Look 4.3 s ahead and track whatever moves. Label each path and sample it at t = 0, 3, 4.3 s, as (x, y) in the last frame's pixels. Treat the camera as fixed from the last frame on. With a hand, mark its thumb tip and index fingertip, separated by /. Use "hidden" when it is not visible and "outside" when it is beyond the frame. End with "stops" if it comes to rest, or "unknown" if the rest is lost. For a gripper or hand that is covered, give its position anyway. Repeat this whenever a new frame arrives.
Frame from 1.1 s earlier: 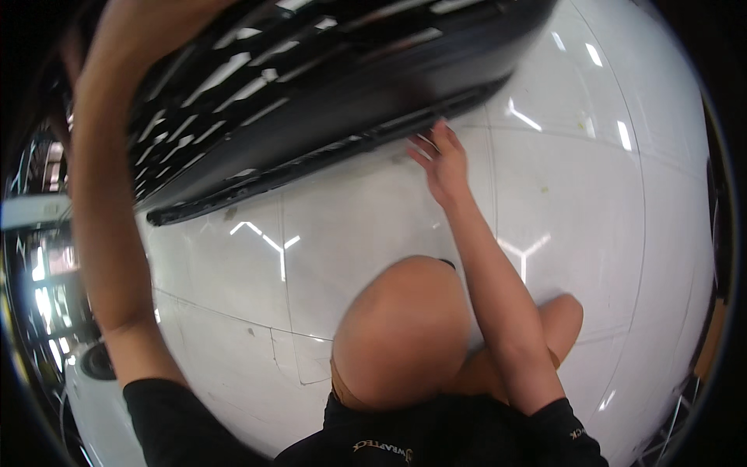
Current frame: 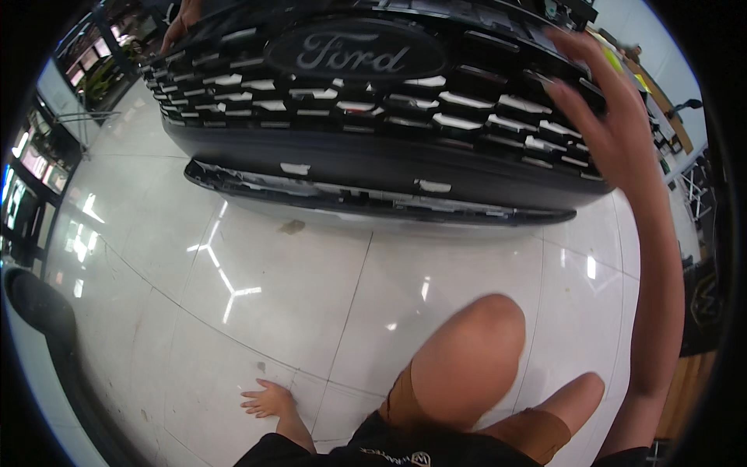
black Ford front bumper and grille assembly: (364, 152) (415, 166) (494, 160)
left hand: (257, 381)/(240, 396) (387, 182)/(381, 194) (548, 122)/(498, 91)
right hand: (557, 87)/(558, 58) (577, 142)/(574, 129) (544, 191)/(571, 198)

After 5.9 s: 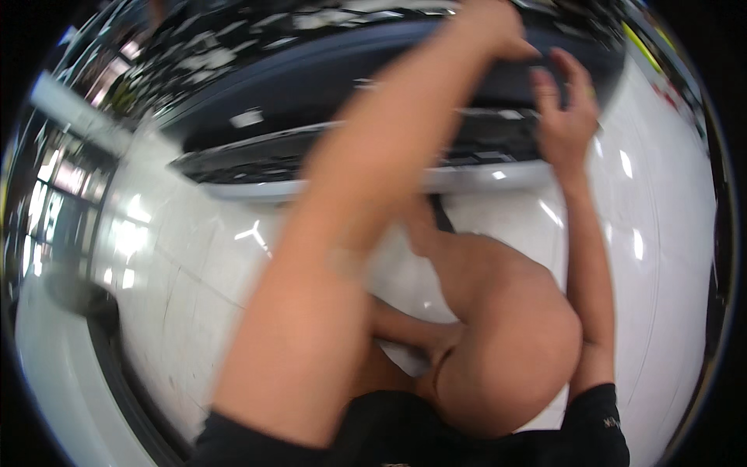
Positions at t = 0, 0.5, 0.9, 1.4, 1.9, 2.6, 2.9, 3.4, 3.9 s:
black Ford front bumper and grille assembly: (315, 93) (312, 96) (309, 90) (312, 89) (302, 94) (318, 95) (303, 98) (293, 97) (302, 89)
left hand: (533, 61)/(498, 20) (529, 39)/(508, 10) (524, 28)/(505, 1) (314, 148)/(267, 146) (313, 133)/(260, 153) (309, 128)/(229, 115) (305, 122)/(236, 68) (300, 120)/(255, 66) (323, 123)/(282, 51)
right hand: (536, 71)/(557, 52) (353, 14)/(358, 4) (300, 62)/(321, 25) (340, 74)/(333, 17) (321, 74)/(339, 25) (315, 64)/(343, 19) (316, 73)/(342, 32) (316, 62)/(329, 25) (326, 59)/(330, 25)

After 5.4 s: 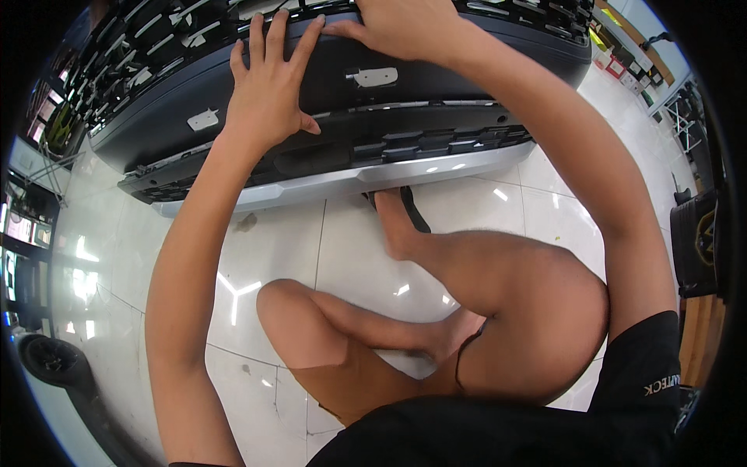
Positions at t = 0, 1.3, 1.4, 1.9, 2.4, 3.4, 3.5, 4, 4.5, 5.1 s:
black Ford front bumper and grille assembly: (286, 76) (295, 81) (296, 80) (292, 83) (296, 88) (288, 84) (290, 89) (290, 80) stops
left hand: (309, 116)/(328, 19) (338, 123)/(310, 42) (343, 121)/(317, 40) (338, 122)/(306, 33) (340, 117)/(320, 42) (365, 117)/(352, 33) (373, 115)/(350, 32) (388, 105)/(363, 20) (377, 111)/(341, 17) (377, 110)/(340, 17)
right hand: (351, 17)/(374, 5) (340, 41)/(380, 22) (338, 41)/(378, 20) (315, 10)/(369, 11) outside/(370, 12) outside/(346, 4) outside/(346, 2) outside outside/(331, 2) outside

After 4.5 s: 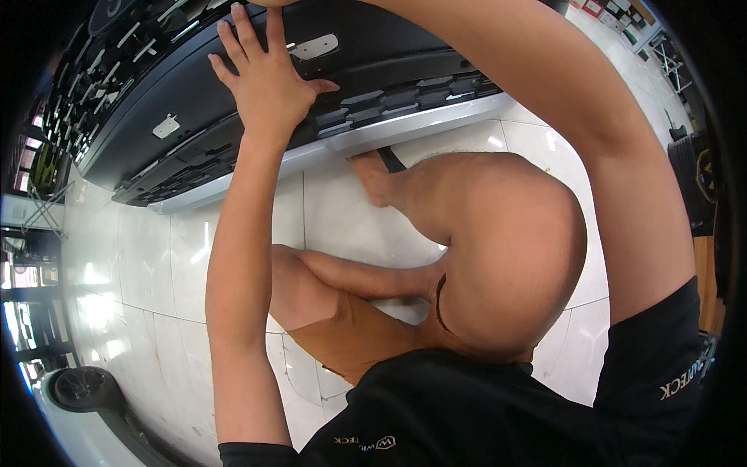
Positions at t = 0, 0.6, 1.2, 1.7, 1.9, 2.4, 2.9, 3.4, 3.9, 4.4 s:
black Ford front bumper and grille assembly: (230, 70) (230, 68) (235, 66) (228, 66) (234, 60) (231, 62) (248, 58) (239, 66) (239, 64) (232, 66)
left hand: (324, 78)/outside (325, 77)/outside (310, 75)/(261, 5) (303, 83)/(257, 23) (307, 80)/(264, 28) (322, 98)/(305, 76) (188, 95)/(157, 98) (156, 71)/(134, 84) (152, 72)/(131, 85) (132, 73)/(117, 97)
right hand: outside outside (345, 188)/(353, 177) (335, 24)/(340, 10) outside (309, 17)/outside outside outside outside outside

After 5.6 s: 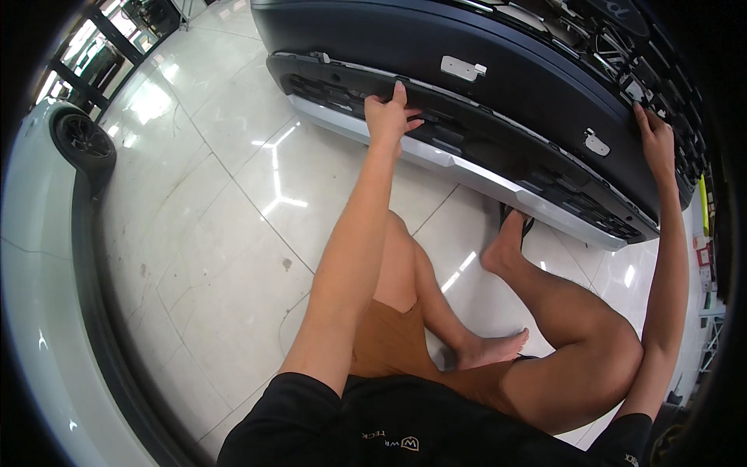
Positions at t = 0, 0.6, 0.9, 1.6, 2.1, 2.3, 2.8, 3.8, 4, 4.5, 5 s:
left hand: (400, 80)/(386, 95) (436, 123)/(442, 146) (464, 258)/(458, 254) (455, 259)/(449, 251) (453, 257)/(448, 248) (451, 257)/(446, 249) (454, 258)/(449, 250) (455, 255)/(449, 250) (478, 198)/(464, 204) (523, 109)/(489, 106) (521, 107)/(492, 107)
right hand: (636, 104)/(640, 107) (643, 114)/(646, 117) (636, 110)/(639, 113) (629, 113)/(632, 119) (627, 115)/(633, 116) (624, 115)/(631, 118) (626, 113)/(635, 114) (628, 111)/(636, 109) (627, 111)/(635, 108) (630, 109)/(636, 108) (636, 112)/(641, 118)

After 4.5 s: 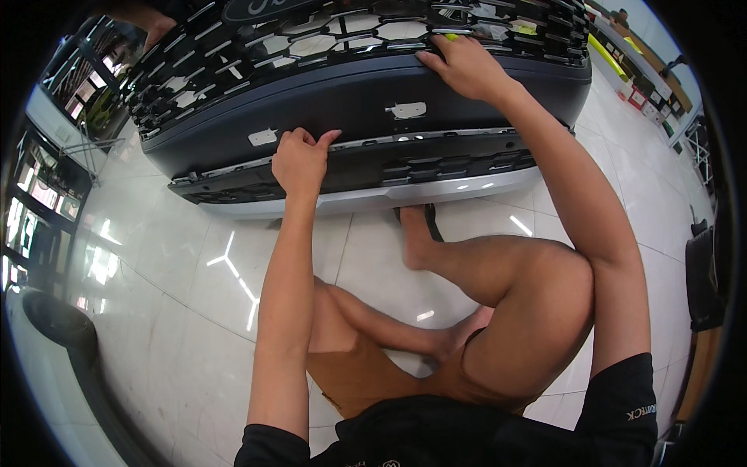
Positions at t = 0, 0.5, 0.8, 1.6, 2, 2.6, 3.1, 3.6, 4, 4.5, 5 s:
left hand: (337, 134)/(311, 151) (336, 132)/(316, 150) (359, 193)/(354, 196) (424, 311)/(416, 308) (424, 311)/(416, 308) (424, 308)/(417, 305) (421, 302)/(415, 300) (417, 306)/(412, 303) stops

